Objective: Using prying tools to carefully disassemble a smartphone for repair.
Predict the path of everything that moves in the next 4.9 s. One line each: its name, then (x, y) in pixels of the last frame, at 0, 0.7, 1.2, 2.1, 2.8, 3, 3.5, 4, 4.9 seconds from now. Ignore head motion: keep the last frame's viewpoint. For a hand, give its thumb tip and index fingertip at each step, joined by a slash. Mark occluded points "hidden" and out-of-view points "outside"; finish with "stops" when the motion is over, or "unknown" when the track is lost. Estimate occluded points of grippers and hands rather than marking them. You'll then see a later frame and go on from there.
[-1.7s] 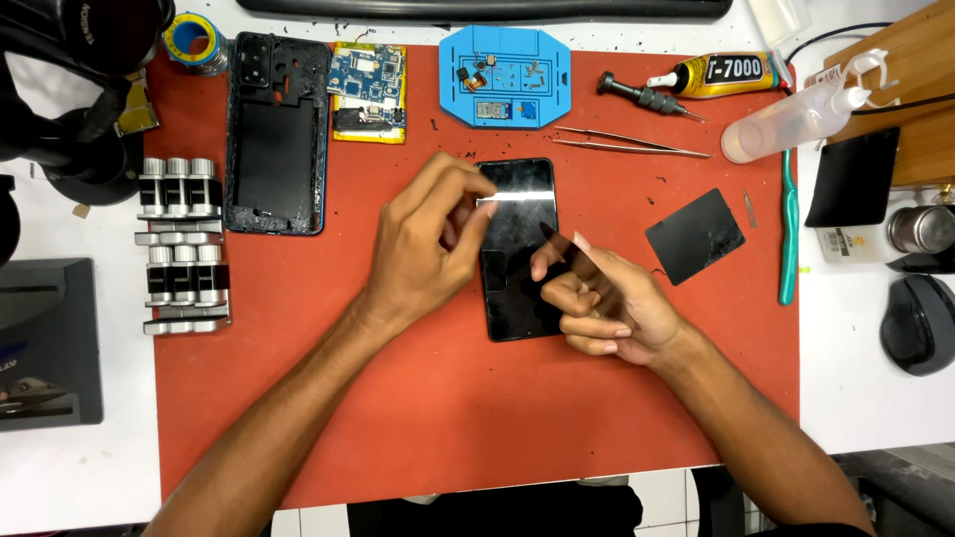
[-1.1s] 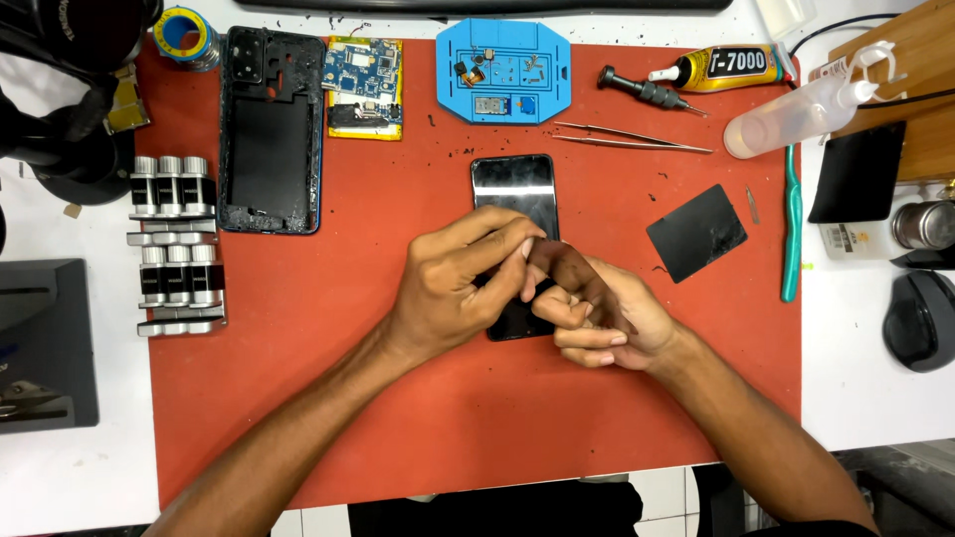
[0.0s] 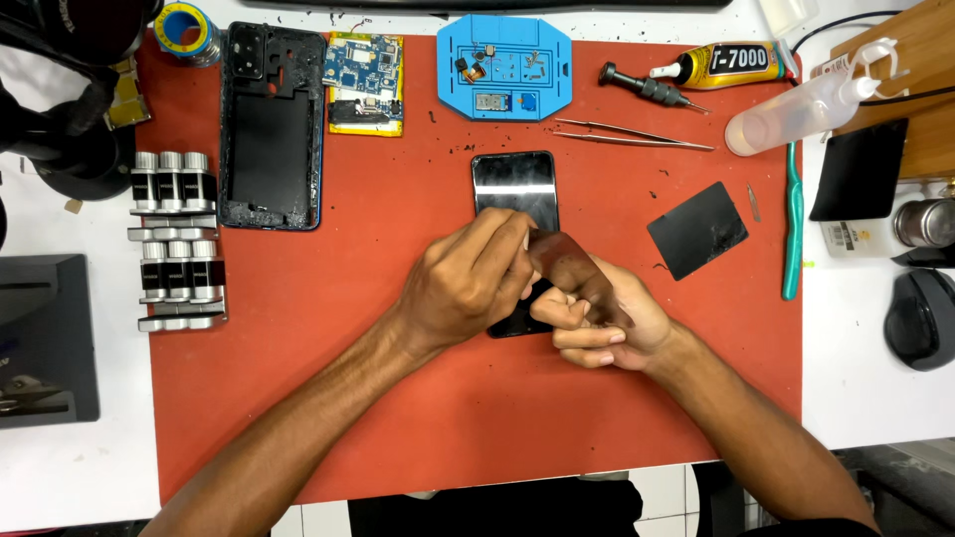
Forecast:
thin shiny metal prying sheet: (579, 277) (577, 271) (584, 262) (569, 280) (564, 287) (565, 287) (568, 287) (564, 278) (623, 209)
left hand: (518, 234)/(531, 222) (504, 223)/(502, 219) (486, 191)/(490, 189) (518, 229)/(533, 219) (521, 229)/(534, 226) (517, 229)/(535, 218) (514, 238)/(536, 236) (506, 227)/(521, 217) (530, 233)/(481, 194)
right hand: (573, 244)/(581, 297) (574, 240)/(570, 296) (582, 246)/(562, 273) (552, 262)/(568, 308) (553, 268)/(587, 333) (552, 262)/(588, 328) (558, 250)/(589, 330) (565, 245)/(585, 319) (616, 198)/(644, 171)

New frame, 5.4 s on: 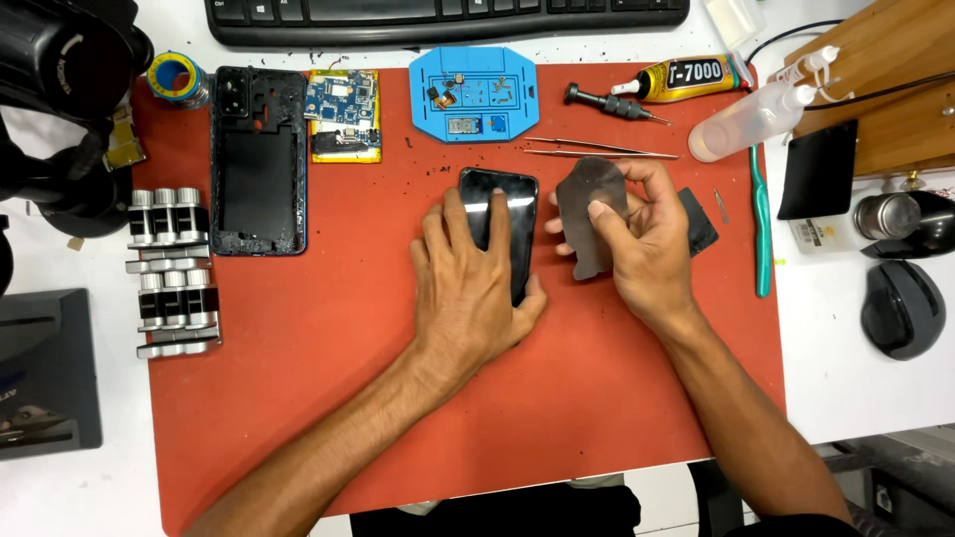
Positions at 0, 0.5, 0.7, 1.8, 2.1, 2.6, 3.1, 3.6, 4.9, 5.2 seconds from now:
black smartphone screen assembly: (494, 254) (462, 261) (459, 265) (456, 274) (456, 274) (456, 274) (458, 271) (454, 262) stops
thin shiny metal prying sheet: (589, 216) (599, 225) (595, 243) (588, 237) (579, 249) (569, 254) (569, 246) (569, 240) (563, 238) (562, 235)
left hand: (531, 282)/(494, 195) (463, 317)/(508, 259) (495, 303)/(508, 246) (496, 222)/(513, 206) (478, 220)/(498, 211) (516, 248)/(492, 212) (521, 307)/(517, 220) (525, 286)/(519, 218) (526, 285)/(512, 226) (524, 287)/(514, 225)
right hand: (588, 204)/(601, 167) (587, 198)/(594, 198) (576, 211)/(579, 217) (554, 220)/(549, 233) (542, 234)/(550, 258) (541, 235)/(548, 265) (538, 227)/(551, 255) (529, 225)/(544, 250) stops

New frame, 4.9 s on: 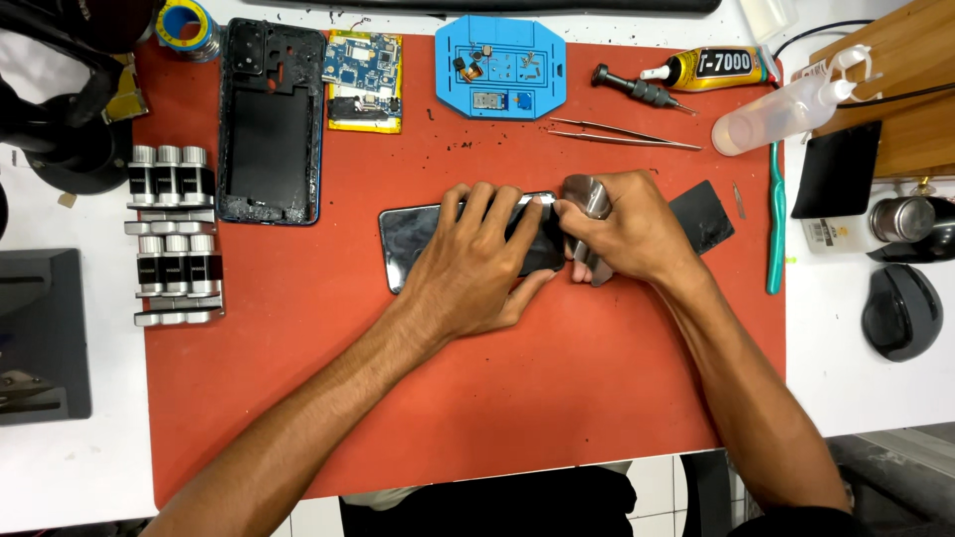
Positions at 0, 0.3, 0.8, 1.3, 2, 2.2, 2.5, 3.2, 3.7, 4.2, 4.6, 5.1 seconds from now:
thin shiny metal prying sheet: (588, 224) (588, 221) (588, 221) (583, 214) (590, 230) (586, 223) (586, 219) (586, 215) (590, 240) (602, 264) (597, 263) (595, 260)
right hand: (553, 212)/(570, 238) (552, 207)/(566, 232) (553, 206)/(563, 228) (546, 213)/(560, 227) (554, 221)/(560, 241) (559, 211)/(559, 232) (557, 202)/(560, 225) (548, 214)/(565, 230) (561, 232)/(571, 255) (579, 255)/(585, 291) (570, 256)/(588, 287) (564, 258)/(582, 290)

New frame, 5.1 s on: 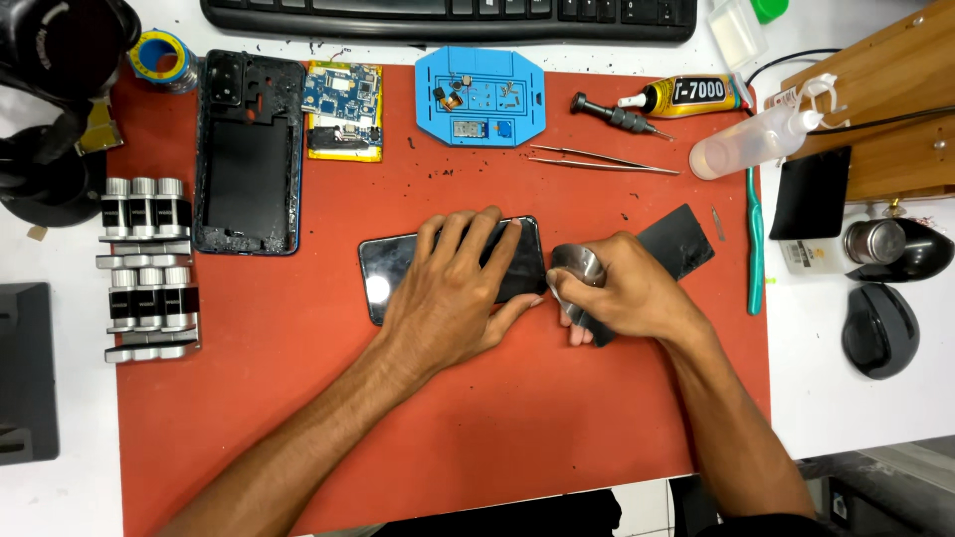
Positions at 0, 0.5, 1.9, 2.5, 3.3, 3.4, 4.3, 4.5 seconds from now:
thin shiny metal prying sheet: (577, 286) (572, 269) (564, 289) (547, 291) (589, 251) stops
right hand: (547, 285)/(565, 317) (532, 268)/(556, 293) (570, 277)/(583, 288) (556, 282)/(569, 291) (560, 269)/(570, 250) (554, 270)/(567, 251) (555, 275)/(568, 248) (559, 268)/(573, 248)

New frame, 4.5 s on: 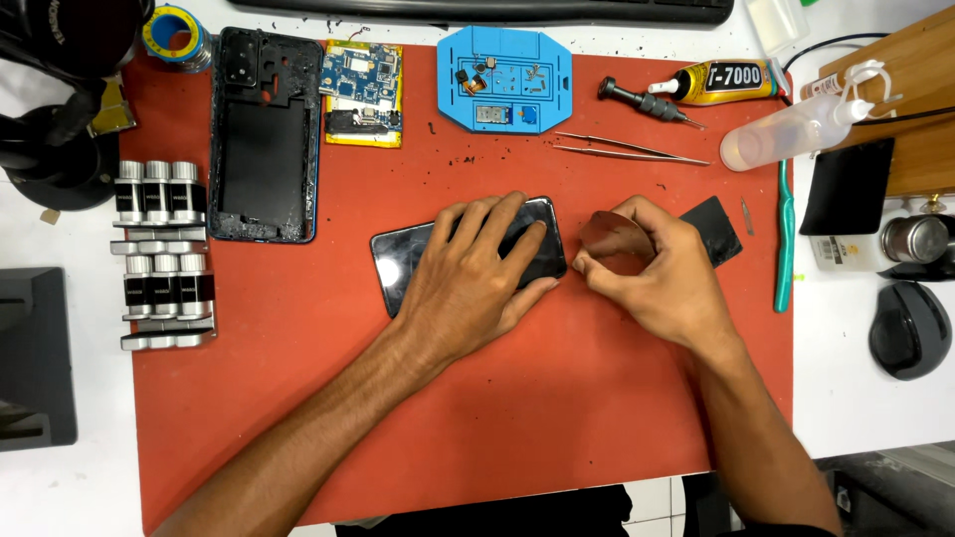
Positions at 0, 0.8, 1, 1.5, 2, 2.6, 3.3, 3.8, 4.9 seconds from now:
thin shiny metal prying sheet: (616, 245) (602, 250) (608, 238) (601, 241) (633, 220) (613, 246) (594, 246) (591, 242) (592, 270)
left hand: (546, 277)/(539, 228) (545, 279)/(541, 230) (546, 277)/(542, 228) (544, 279)/(541, 228) (547, 295)/(550, 248) (549, 296)/(548, 247) (550, 297)/(549, 246) (553, 298)/(547, 253) (553, 298)/(547, 254)
right hand: (581, 262)/(597, 241) (568, 260)/(591, 237) (576, 254)/(603, 229) (569, 259)/(596, 235) (594, 228)/(612, 207) (593, 217)/(591, 241) (558, 236)/(574, 265) (555, 232)/(575, 259) (559, 271)/(578, 299)

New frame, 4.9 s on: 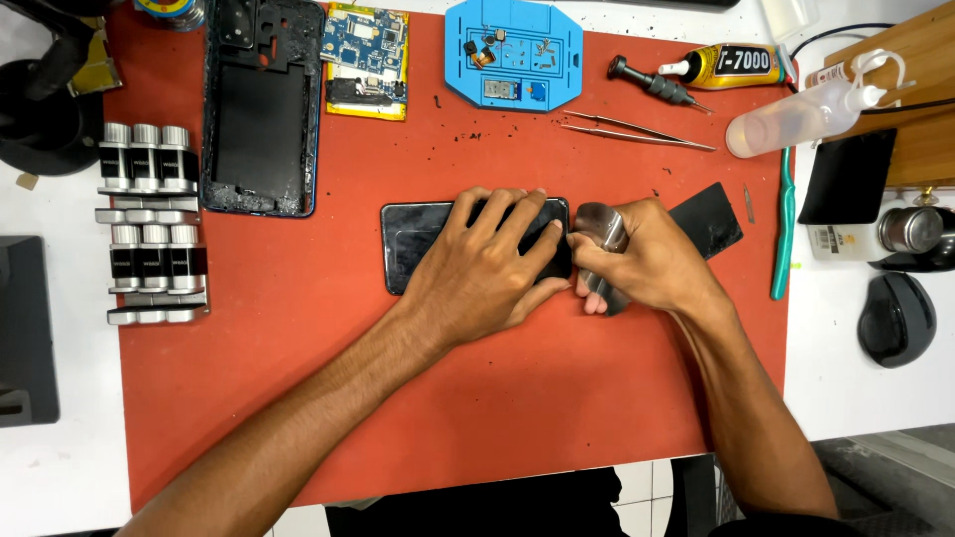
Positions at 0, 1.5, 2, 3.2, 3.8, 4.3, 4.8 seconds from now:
thin shiny metal prying sheet: (598, 252) (596, 279) (597, 258) (595, 273) (609, 231) (604, 261) (604, 277)
left hand: (557, 281)/(553, 235) (557, 278)/(557, 235) (561, 283)/(558, 242) (559, 277)/(553, 235) (560, 278)/(556, 231) (560, 276)/(559, 232) (560, 278)/(566, 259)
right hand: (564, 253)/(584, 281) (563, 272)/(576, 315) (564, 246)/(584, 293) (566, 265)/(586, 313) (582, 213)/(588, 252) (574, 252)/(600, 286) (577, 263)/(590, 303)

